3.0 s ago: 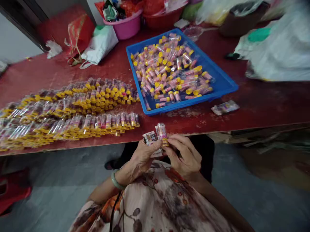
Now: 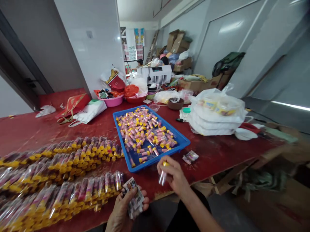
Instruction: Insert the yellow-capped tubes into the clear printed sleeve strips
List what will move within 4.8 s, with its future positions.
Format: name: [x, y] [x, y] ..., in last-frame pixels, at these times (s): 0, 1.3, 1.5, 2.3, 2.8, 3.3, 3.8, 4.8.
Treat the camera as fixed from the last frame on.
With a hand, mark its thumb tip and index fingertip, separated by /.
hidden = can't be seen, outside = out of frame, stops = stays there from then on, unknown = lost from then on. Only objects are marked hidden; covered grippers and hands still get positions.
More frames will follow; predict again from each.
stack of clear printed sleeves: [132, 195] [149, 193] [150, 186] [149, 179] [146, 182] [141, 185] [142, 190] [142, 193]
yellow-capped pink tube: [164, 173] [185, 215] [183, 210] [176, 193] [168, 195] [156, 191] stops
left hand: [140, 188]/[140, 189] [162, 196]/[158, 191] [163, 187]/[157, 183] [160, 176]/[156, 177] [158, 179]/[155, 179] [152, 183]/[150, 183] [155, 190]/[155, 188] [154, 192]/[154, 190]
right hand: [159, 164]/[158, 168] [186, 219]/[181, 209] unknown

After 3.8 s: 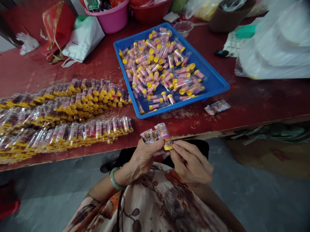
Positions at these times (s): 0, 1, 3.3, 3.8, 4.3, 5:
stack of clear printed sleeves: [149, 137] [148, 140] [5, 113] [31, 108] [17, 106] [127, 129]
yellow-capped pink tube: [165, 137] [163, 137] [20, 107] hidden hidden hidden
left hand: [165, 139]/[163, 135] [163, 141]/[162, 137] [38, 111]/[29, 115] [55, 112]/[35, 112] [38, 103]/[35, 110] [135, 126]/[137, 127]
right hand: [172, 150]/[173, 145] [171, 150]/[167, 151] unknown

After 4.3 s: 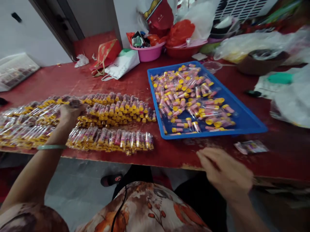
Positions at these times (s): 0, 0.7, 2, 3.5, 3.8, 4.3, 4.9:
stack of clear printed sleeves: [74, 104] [156, 145] [170, 153] [171, 155] [175, 161] [174, 163] [173, 163]
yellow-capped pink tube: hidden hidden [209, 175] [189, 164] [194, 163] stops
left hand: [86, 104]/[83, 109] [166, 144]/[165, 145] [184, 151]/[179, 154] [189, 162]/[184, 158] [195, 172]/[191, 169] [195, 175]/[190, 172] [193, 175]/[189, 171]

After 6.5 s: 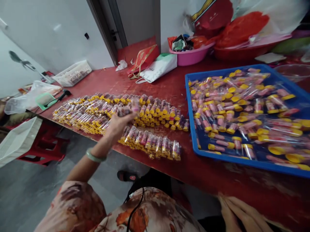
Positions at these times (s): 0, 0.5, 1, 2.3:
stack of clear printed sleeves: [124, 111] hidden hidden [205, 177]

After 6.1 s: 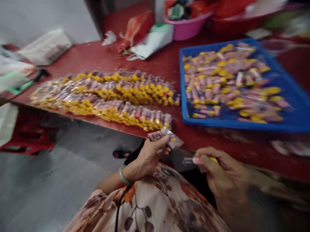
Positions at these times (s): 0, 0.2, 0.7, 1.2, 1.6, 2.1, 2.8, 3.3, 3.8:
stack of clear printed sleeves: [156, 136] [165, 136] [172, 137] [170, 136] [169, 136] [172, 138] stops
yellow-capped pink tube: [200, 160] [216, 161] [217, 160] [210, 163] [207, 163] [210, 161] [208, 160] [196, 155] [208, 161]
left hand: [171, 136]/[169, 138] [179, 137]/[175, 138] [185, 136]/[181, 140] [184, 135]/[180, 139] [184, 136]/[180, 140] [186, 137]/[184, 144] stops
right hand: [209, 161]/[208, 158] [216, 159]/[218, 155] [212, 162]/[222, 160] [203, 162]/[216, 164] [200, 164]/[213, 165] [208, 162]/[216, 162] [201, 161]/[213, 161] [196, 165]/[203, 156] [215, 165]/[210, 159]

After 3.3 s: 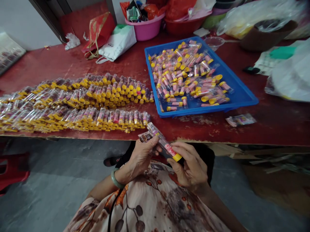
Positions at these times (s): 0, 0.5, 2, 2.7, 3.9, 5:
stack of clear printed sleeves: [145, 137] [146, 138] [150, 143] [157, 151] [158, 152] [79, 129]
yellow-capped pink tube: [169, 149] [180, 151] [167, 147] [170, 148] [170, 148] [87, 119]
left hand: [160, 136]/[158, 141] [158, 135]/[157, 141] [163, 143]/[163, 149] [171, 154]/[170, 160] [171, 156]/[169, 162] [93, 126]/[89, 136]
right hand: [171, 157]/[174, 148] [185, 152]/[181, 148] [178, 160]/[178, 150] [177, 158]/[174, 159] [178, 160]/[175, 160] [164, 150]/[162, 152]

